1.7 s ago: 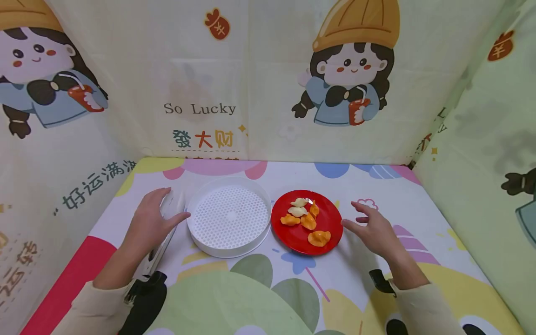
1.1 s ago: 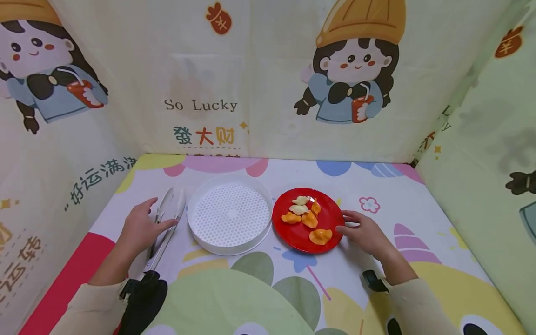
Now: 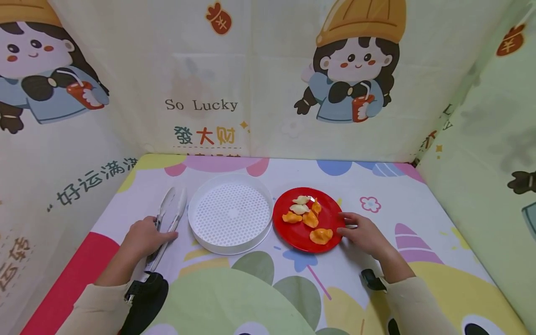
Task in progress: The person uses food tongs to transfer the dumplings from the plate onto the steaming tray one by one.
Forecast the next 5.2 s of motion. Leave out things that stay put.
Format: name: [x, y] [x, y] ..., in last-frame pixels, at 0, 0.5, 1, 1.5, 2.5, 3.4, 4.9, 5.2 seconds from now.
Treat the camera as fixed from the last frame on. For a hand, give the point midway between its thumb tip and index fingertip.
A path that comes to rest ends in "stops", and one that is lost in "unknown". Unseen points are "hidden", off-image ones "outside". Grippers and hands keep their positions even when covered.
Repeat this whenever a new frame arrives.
metal tongs with white tips: [166, 224] [164, 205] [185, 201] [218, 207] [265, 229] [280, 232] [281, 228] [275, 220]
orange dumpling: [322, 236] [322, 236] [322, 236] [322, 236] [322, 236] [322, 236] [322, 231] [318, 221]
left hand: [162, 234] [158, 214] [178, 207] [209, 212] [259, 234] [277, 237] [278, 232] [271, 225]

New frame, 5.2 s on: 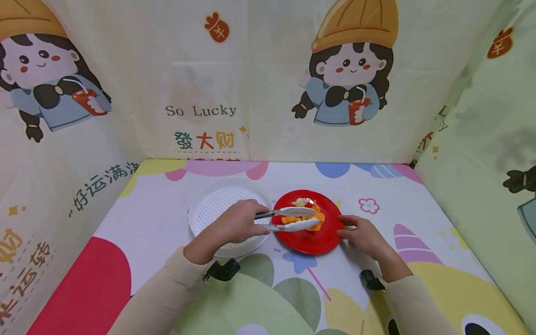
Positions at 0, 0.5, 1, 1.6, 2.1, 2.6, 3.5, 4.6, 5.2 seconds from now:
metal tongs with white tips: [273, 221] [252, 211] [236, 204] [214, 199] [203, 199] [199, 199] [200, 199] [205, 197] [230, 209]
orange dumpling: [316, 222] [297, 208] [278, 198] [254, 191] [241, 189] [236, 188] [235, 189] stops
left hand: [269, 226] [248, 216] [230, 209] [205, 204] [195, 203] [193, 204] [193, 205] [199, 203] [225, 214]

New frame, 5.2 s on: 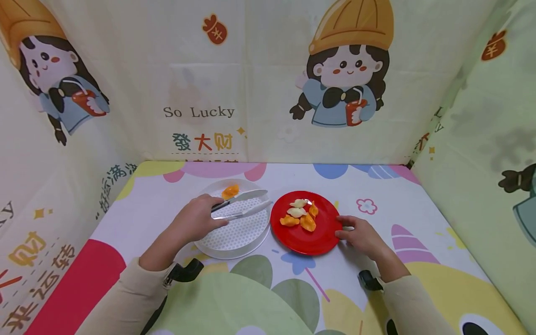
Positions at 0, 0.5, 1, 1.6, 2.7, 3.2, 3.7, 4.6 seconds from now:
metal tongs with white tips: [228, 209] [245, 216] [259, 221] [263, 221] [264, 226] [263, 223] [259, 215] [225, 196]
orange dumpling: [289, 221] [289, 221] [289, 221] [289, 221] [291, 224] [291, 223] [289, 210] [259, 186]
left hand: [223, 215] [242, 222] [252, 227] [257, 229] [259, 233] [258, 231] [252, 220] [222, 200]

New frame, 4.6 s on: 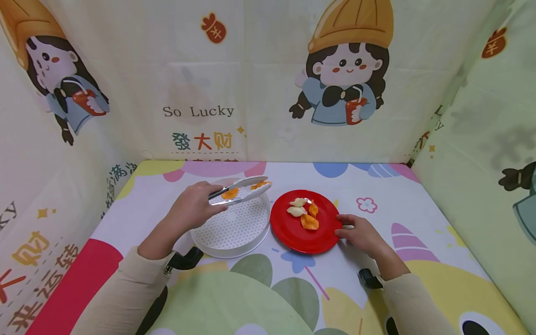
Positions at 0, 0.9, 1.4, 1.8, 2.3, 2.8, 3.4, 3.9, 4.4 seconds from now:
metal tongs with white tips: [225, 196] [214, 198] [215, 199] [217, 199] [217, 199] [217, 202] [213, 203] [213, 202] [219, 200]
orange dumpling: [259, 186] [242, 188] stops
left hand: [222, 199] [209, 201] [208, 204] [210, 204] [211, 204] [211, 207] [207, 207] [206, 206] [213, 205]

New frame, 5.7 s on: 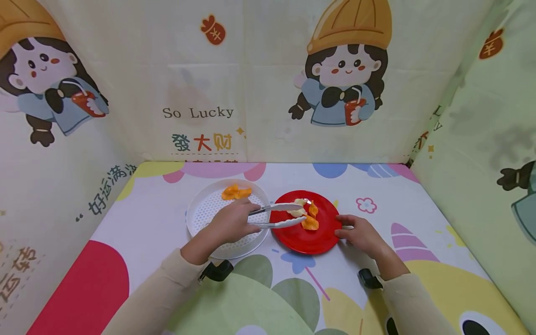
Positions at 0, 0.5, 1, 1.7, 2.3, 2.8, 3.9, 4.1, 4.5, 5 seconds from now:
metal tongs with white tips: [264, 217] [272, 219] [279, 218] [273, 224] [269, 224] [271, 223] [271, 223] [268, 220] [260, 212] [237, 206]
orange dumpling: [311, 223] [311, 223] [311, 223] [308, 226] [308, 228] [309, 228] [308, 227] [307, 222] [301, 210] [278, 199]
left hand: [260, 223] [270, 224] [274, 223] [270, 229] [266, 229] [268, 229] [268, 229] [266, 225] [256, 218] [233, 211]

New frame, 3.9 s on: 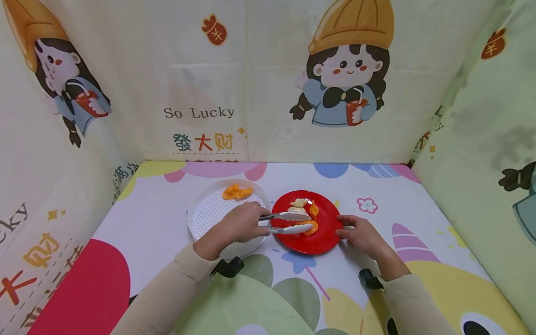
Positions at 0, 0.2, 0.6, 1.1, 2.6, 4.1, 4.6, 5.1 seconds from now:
metal tongs with white tips: [272, 223] [269, 220] [261, 212] [238, 207] [220, 208] [245, 208] [261, 213] [268, 215]
orange dumpling: [309, 227] [308, 222] [302, 211] [279, 199] [254, 200] stops
left hand: [269, 229] [267, 225] [257, 218] [234, 211] [214, 212] [241, 213] [258, 219] [264, 222]

